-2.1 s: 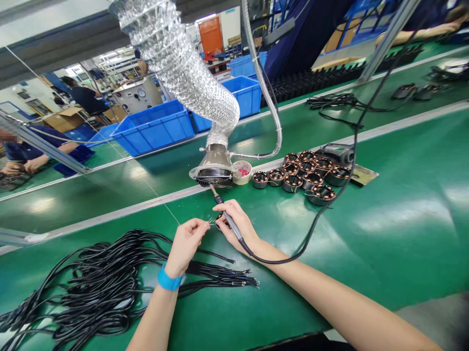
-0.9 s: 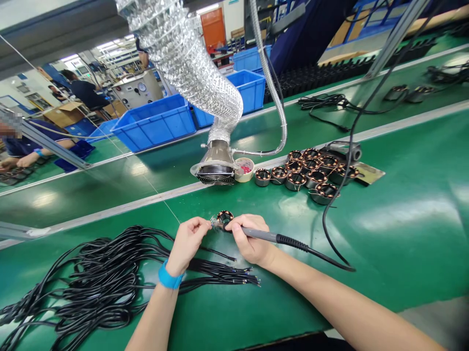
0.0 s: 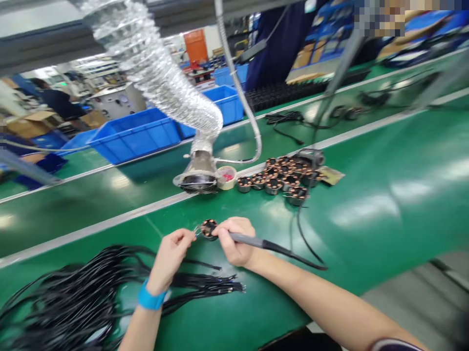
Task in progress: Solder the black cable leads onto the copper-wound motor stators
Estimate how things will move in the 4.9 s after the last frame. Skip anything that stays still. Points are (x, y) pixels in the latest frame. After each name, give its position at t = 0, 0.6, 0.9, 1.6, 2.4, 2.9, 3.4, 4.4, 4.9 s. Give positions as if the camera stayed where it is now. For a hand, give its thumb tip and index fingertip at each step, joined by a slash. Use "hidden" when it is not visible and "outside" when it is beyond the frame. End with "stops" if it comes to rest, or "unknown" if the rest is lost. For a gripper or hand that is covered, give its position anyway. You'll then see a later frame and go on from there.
grey soldering iron: (240, 238) (239, 236) (213, 228) (216, 229) (208, 235) (296, 239) (319, 203) (228, 239) (237, 239)
copper-wound motor stator: (210, 229) (210, 229) (207, 228) (209, 229) (196, 233) (191, 205) stops
copper-wound motor stator: (296, 196) (296, 196) (296, 196) (296, 196) (296, 196) (296, 196) (299, 195) (218, 237) (218, 239)
black power cable: hidden hidden hidden hidden hidden (175, 247) (181, 238) stops
thin silver solder wire: (149, 219) (142, 222) (126, 211) (127, 207) hidden hidden (113, 200) stops
left hand: (197, 232)/(195, 242) (198, 231)/(196, 240) (195, 234)/(192, 239) (199, 231)/(198, 234) (196, 230)/(195, 230) (178, 207)/(181, 205) unknown
right hand: (220, 230)/(213, 237) (231, 232)/(219, 226) (208, 235)/(196, 224) (210, 236)/(198, 225) (202, 239)/(194, 226) (286, 235)/(271, 228) (303, 204)/(304, 188) (218, 247)/(212, 235) (224, 256)/(219, 230)

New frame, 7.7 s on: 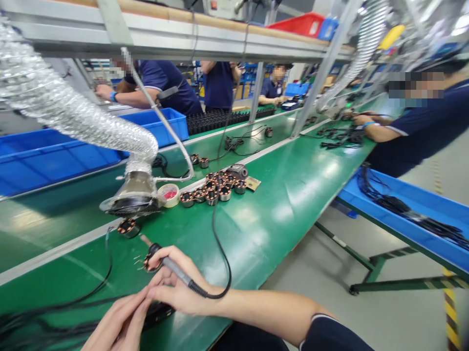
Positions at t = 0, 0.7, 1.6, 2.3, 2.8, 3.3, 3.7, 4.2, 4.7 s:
grey soldering iron: (172, 267) (169, 251) (167, 253) (168, 253) (168, 253) (169, 249) (158, 250) (144, 249) (135, 247)
copper-wound motor stator: (152, 258) (153, 258) (156, 259) (155, 260) (155, 260) (155, 255) (149, 258) (137, 257) (131, 256)
black power cable: hidden (79, 333) (82, 329) (79, 332) (75, 332) (66, 335) (32, 323) (27, 328) (20, 334)
thin silver solder wire: outside outside outside (39, 235) (35, 222) (20, 212) (19, 199) outside outside
left hand: (153, 298)/(150, 294) (149, 266)/(149, 269) (152, 276)/(150, 267) (155, 274)/(155, 266) (156, 276)/(157, 265) (145, 290)/(143, 295) (119, 261)/(128, 256) (112, 258)/(121, 260) (112, 260)/(120, 264)
right hand: (144, 303)/(154, 262) (167, 263)/(150, 248) (160, 271)/(150, 250) (161, 271)/(151, 250) (162, 271)/(151, 251) (163, 264)/(152, 248) (159, 264)/(140, 249) (138, 264)/(120, 250) (120, 255)/(115, 242)

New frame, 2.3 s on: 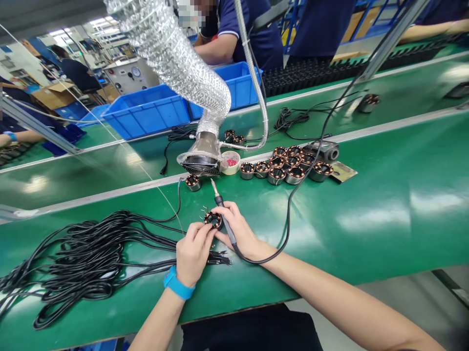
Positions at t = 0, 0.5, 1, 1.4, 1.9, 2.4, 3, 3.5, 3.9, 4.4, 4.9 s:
grey soldering iron: (226, 219) (225, 219) (227, 216) (219, 213) (210, 209) (203, 204) (199, 206) (195, 208) (201, 209) (230, 215) (228, 210)
copper-wound motor stator: (213, 220) (214, 220) (214, 217) (210, 217) (203, 214) (199, 211) (195, 214) (197, 213) stops
black power cable: (163, 248) (160, 247) (155, 244) (140, 230) (138, 231) (136, 232) (138, 231) (135, 232) (140, 230) (150, 228) (149, 228)
thin silver solder wire: (145, 173) (146, 161) (143, 152) (146, 142) (121, 153) (124, 150) (123, 151) (127, 148) (131, 151) (135, 153) (136, 152)
left hand: (213, 232)/(213, 225) (214, 234)/(215, 225) (203, 240)/(201, 243) (190, 211)/(194, 209) (185, 207)/(190, 210) (185, 208)/(188, 213) (187, 212)/(187, 214) (189, 215)/(191, 219) (189, 209)/(190, 214) (192, 204)/(191, 209) (192, 203)/(191, 208)
right hand: (216, 231)/(212, 211) (218, 231)/(212, 212) (219, 226)/(213, 209) (217, 225)/(205, 207) (203, 219)/(192, 203) (190, 207)/(188, 195) (185, 212)/(182, 199) (188, 209)/(177, 202) (194, 210)/(185, 202) (214, 200)/(206, 209) (212, 199)/(206, 210)

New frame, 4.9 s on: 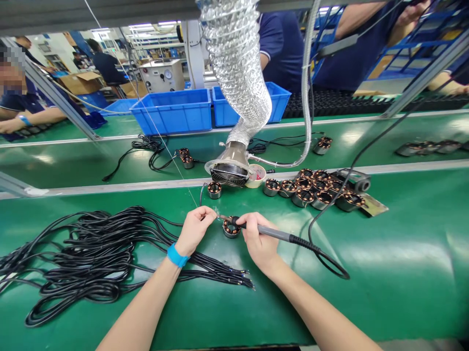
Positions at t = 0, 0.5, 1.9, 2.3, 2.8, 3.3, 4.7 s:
grey soldering iron: (265, 230) (272, 222) (234, 227) (247, 225) (270, 234) (272, 231) (233, 230)
thin silver solder wire: (169, 151) (169, 153) (170, 155) (169, 159) (170, 163) (171, 163) (179, 158)
left hand: (217, 214)/(215, 218) (218, 213)/(215, 218) (220, 219)/(218, 225) (219, 219)/(217, 225) (217, 218)/(217, 224) (219, 218)/(219, 225) (224, 225)/(222, 228)
right hand: (248, 214)/(237, 224) (261, 206)/(246, 218) (227, 222)/(216, 214) (236, 217)/(229, 209) (253, 218)/(239, 229) (253, 216)/(240, 227) (227, 228)/(216, 217)

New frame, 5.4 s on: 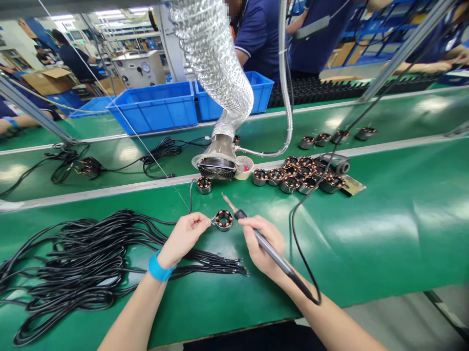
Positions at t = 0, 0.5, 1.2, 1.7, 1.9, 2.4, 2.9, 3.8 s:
grey soldering iron: (262, 241) (262, 255) (271, 250) (270, 250) (270, 250) (274, 252) (276, 254) (296, 240)
black power cable: (161, 241) (162, 241) (163, 240) (163, 240) (163, 240) (161, 240) (164, 240) (199, 233)
left hand: (213, 219)/(210, 227) (215, 218)/(211, 226) (214, 217)/(210, 225) (213, 217)/(210, 225) (213, 217)/(210, 225) (214, 218)/(210, 224) (212, 214)/(207, 224) (209, 208)/(207, 207)
right hand: (246, 224)/(239, 223) (246, 235)/(234, 244) (254, 230)/(242, 236) (254, 230)/(242, 236) (254, 230)/(242, 236) (258, 232)/(247, 236) (258, 234)/(248, 238) (283, 223)/(274, 217)

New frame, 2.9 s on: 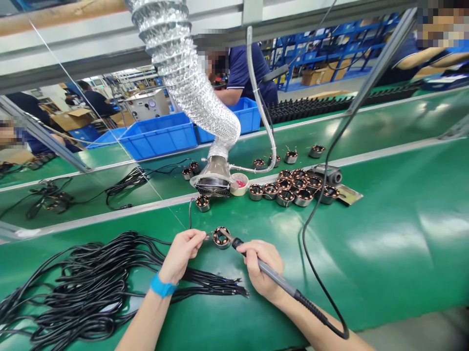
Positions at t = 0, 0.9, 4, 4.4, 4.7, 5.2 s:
grey soldering iron: (265, 268) (283, 253) hidden (275, 226) stops
copper-wound motor stator: (222, 237) (222, 237) (80, 162) hidden hidden hidden
black power cable: (161, 258) (195, 251) (30, 186) hidden hidden hidden
copper-wound motor stator: (291, 156) (291, 156) hidden hidden hidden (194, 178)
left hand: (208, 231)/(204, 242) (203, 225)/(202, 225) (89, 173)/(82, 166) (184, 194)/(179, 182) (193, 185)/(199, 177) (193, 183)/(196, 174)
right hand: (249, 248)/(239, 253) (271, 236)/(261, 231) unknown

